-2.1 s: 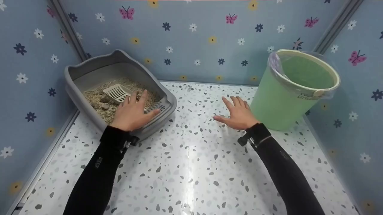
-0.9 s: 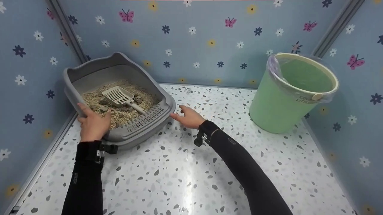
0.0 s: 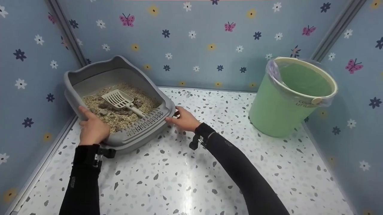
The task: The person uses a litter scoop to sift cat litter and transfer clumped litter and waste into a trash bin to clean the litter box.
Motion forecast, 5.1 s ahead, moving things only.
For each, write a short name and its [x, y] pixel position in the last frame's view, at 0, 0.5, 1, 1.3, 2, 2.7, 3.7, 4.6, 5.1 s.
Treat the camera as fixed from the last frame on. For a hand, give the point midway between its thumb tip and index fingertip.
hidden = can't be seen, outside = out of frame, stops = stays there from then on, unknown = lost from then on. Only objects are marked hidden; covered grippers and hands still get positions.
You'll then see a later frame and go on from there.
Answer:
gray plastic litter box: [119, 103] [123, 103] [138, 106] [149, 108] [168, 111] [178, 114] [187, 117] [193, 122] [194, 122]
left hand: [88, 114] [92, 114] [105, 114] [114, 113] [131, 111] [141, 111] [151, 113] [157, 117] [153, 110]
right hand: [166, 110] [169, 108] [180, 104] [184, 105] [198, 110] [208, 116] [218, 123] [224, 127] [228, 117]

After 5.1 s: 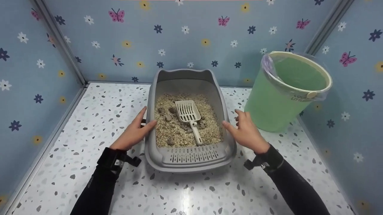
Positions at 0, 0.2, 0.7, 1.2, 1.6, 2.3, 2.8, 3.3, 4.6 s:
white slotted litter scoop: [189, 116] [189, 116] [189, 112] [186, 113] [186, 113] [186, 108] [192, 94] [200, 95] [202, 108]
right hand: [224, 113] [209, 113] [192, 127] [193, 130] [193, 131] [197, 118] [204, 96] [210, 85] [206, 98]

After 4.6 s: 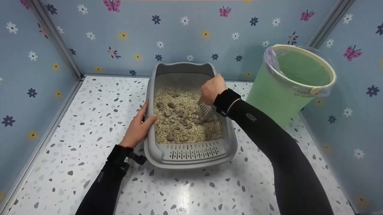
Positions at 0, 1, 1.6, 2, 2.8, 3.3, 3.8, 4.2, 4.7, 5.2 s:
white slotted litter scoop: [205, 107] [198, 110] [187, 112] [179, 113] [176, 110] [176, 111] [174, 112] [172, 112] stops
right hand: [206, 93] [204, 97] [194, 102] [185, 107] [182, 106] [183, 106] [182, 108] stops

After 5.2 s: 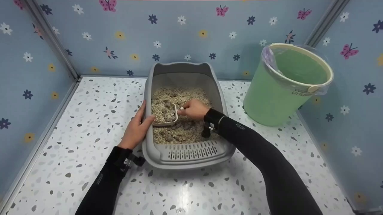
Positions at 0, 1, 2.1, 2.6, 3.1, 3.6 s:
white slotted litter scoop: [168, 113] [167, 114] [173, 102] [179, 93] [182, 96] [189, 94]
right hand: [179, 110] [179, 110] [187, 103] [194, 98] [197, 103] [202, 104]

